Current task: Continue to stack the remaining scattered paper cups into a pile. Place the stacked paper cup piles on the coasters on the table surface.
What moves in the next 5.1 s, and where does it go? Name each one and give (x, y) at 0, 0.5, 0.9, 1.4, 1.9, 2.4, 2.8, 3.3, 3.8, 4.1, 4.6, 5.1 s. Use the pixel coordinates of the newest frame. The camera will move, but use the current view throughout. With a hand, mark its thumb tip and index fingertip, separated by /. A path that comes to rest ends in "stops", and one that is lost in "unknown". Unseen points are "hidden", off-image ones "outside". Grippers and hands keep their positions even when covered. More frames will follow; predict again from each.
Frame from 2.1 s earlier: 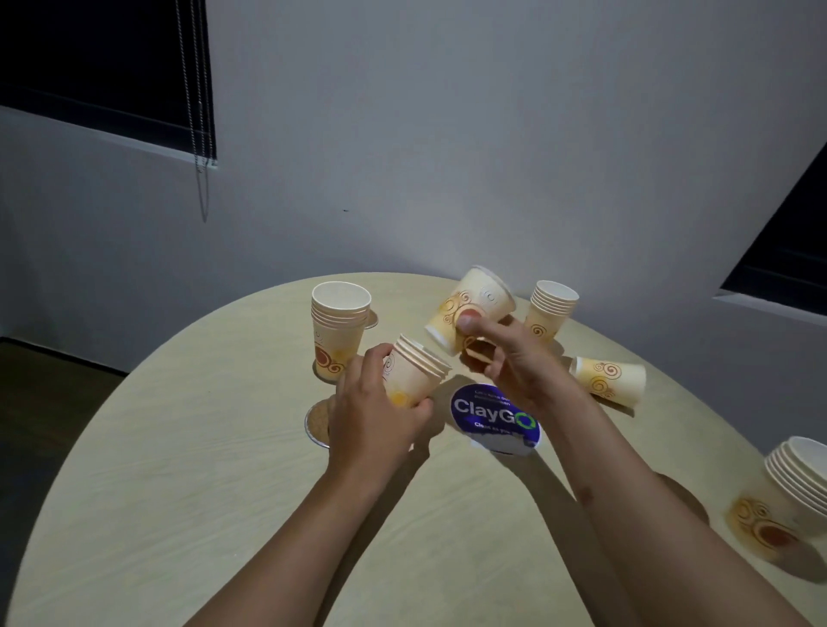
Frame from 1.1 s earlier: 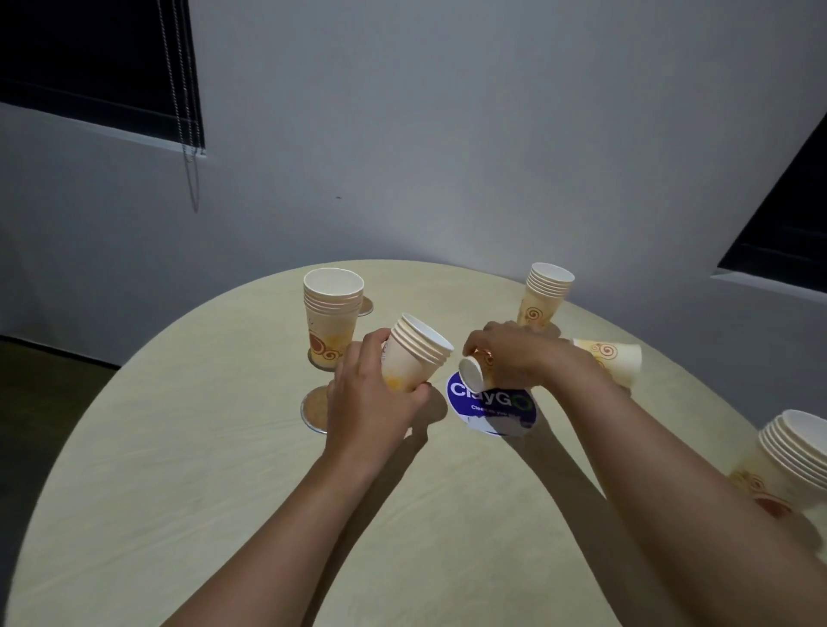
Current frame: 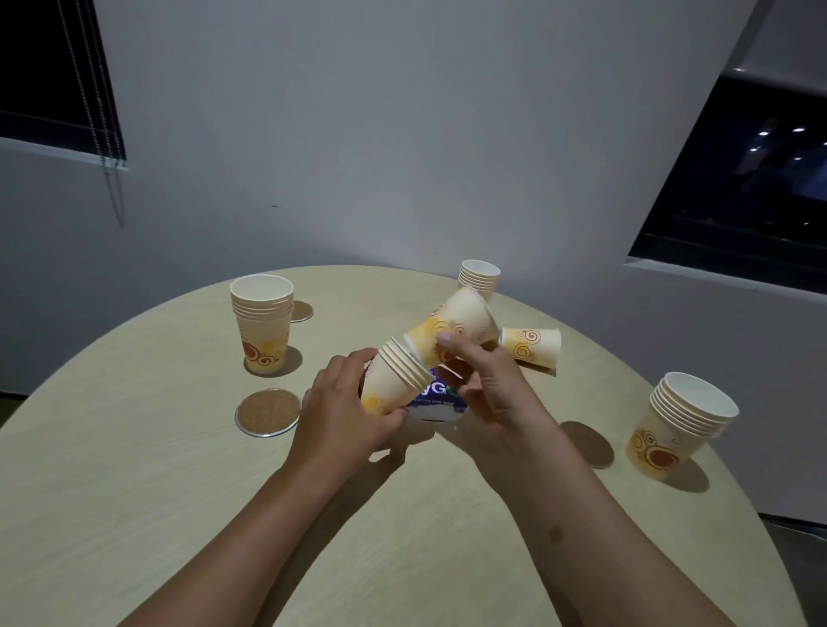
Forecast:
stack of paper cups: (393, 378) (386, 370) (380, 367) (379, 367) (376, 361) (379, 357) (406, 358) (543, 334) (515, 307) (518, 304) stops
single paper cup: (530, 346) (530, 346) (471, 326) (444, 316) (394, 326) hidden hidden hidden hidden hidden hidden hidden
left hand: (407, 410)/(374, 349) (398, 401)/(364, 343) (394, 397)/(356, 339) (394, 397)/(358, 339) (391, 389)/(353, 333) (395, 391)/(364, 338) (398, 406)/(371, 337) (418, 361)/(420, 355) (422, 356)/(419, 349) (420, 356)/(418, 348) (417, 355)/(416, 348) (430, 379)/(424, 368)
right hand: (435, 339)/(442, 327) (497, 363)/(503, 315) (455, 344)/(478, 311) (439, 334)/(438, 335) (402, 342)/(398, 329) (392, 330)/(385, 324) (387, 376)/(397, 361) (519, 335)/(543, 341) (496, 311)/(519, 309) (490, 328)/(522, 319) (496, 321)/(530, 323) (456, 316)/(486, 314)

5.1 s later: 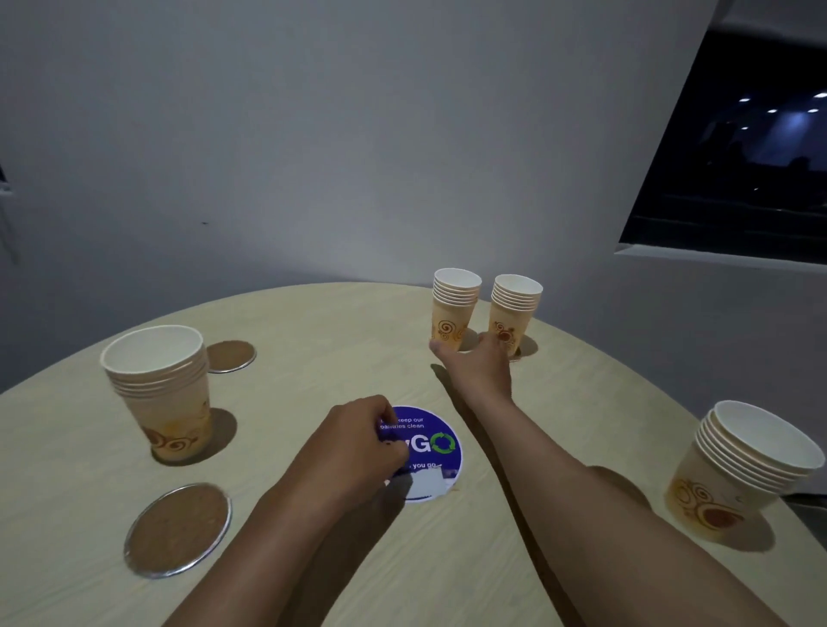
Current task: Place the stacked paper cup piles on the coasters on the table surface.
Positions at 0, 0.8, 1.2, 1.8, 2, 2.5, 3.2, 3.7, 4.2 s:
stack of paper cups: (452, 309) (233, 301) (238, 304) stops
stack of paper cups: (165, 393) (165, 393) (165, 393) (165, 393) (165, 393) (165, 393) (169, 389) (150, 468) (159, 466)
left hand: (407, 440)/(398, 424) (353, 502)/(353, 493) (346, 508)/(349, 500) (345, 506)/(347, 500) (346, 504)/(353, 491) (315, 473)/(325, 470) (217, 426)/(160, 406) (199, 506)/(132, 461) (213, 534)/(148, 468)
right hand: (434, 340)/(470, 332) (217, 347)/(252, 322) (215, 345)/(260, 322) (217, 345)/(261, 319) (217, 348)/(264, 318) (227, 352)/(277, 319) (261, 459)/(276, 415) (189, 544)/(224, 504) (183, 549)/(228, 493)

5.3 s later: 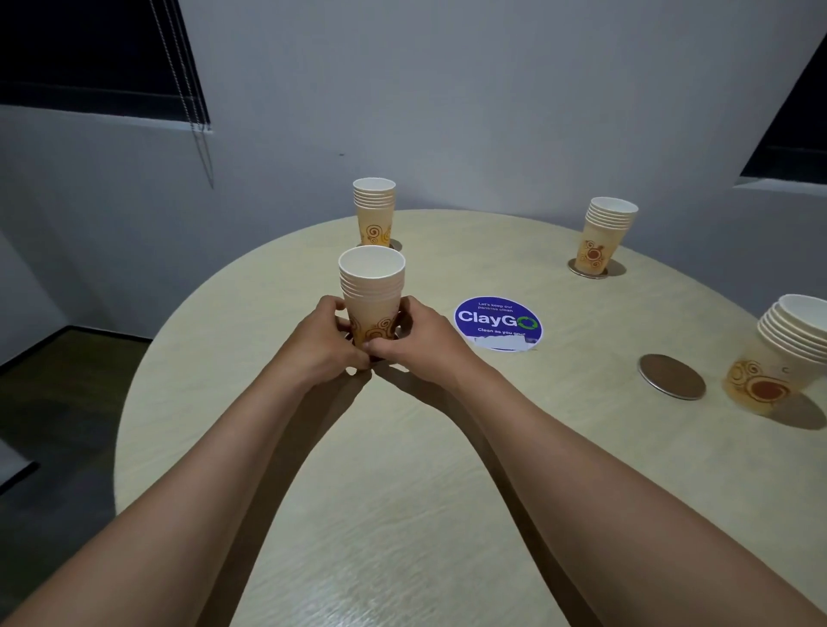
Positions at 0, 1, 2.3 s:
stack of paper cups: (778, 357) (778, 357) (702, 321)
left hand: (372, 364)/(355, 310) (655, 387)/(650, 367) (688, 374)/(651, 330)
right hand: (361, 344)/(384, 312) (681, 412)/(688, 433) (674, 354)/(695, 343)

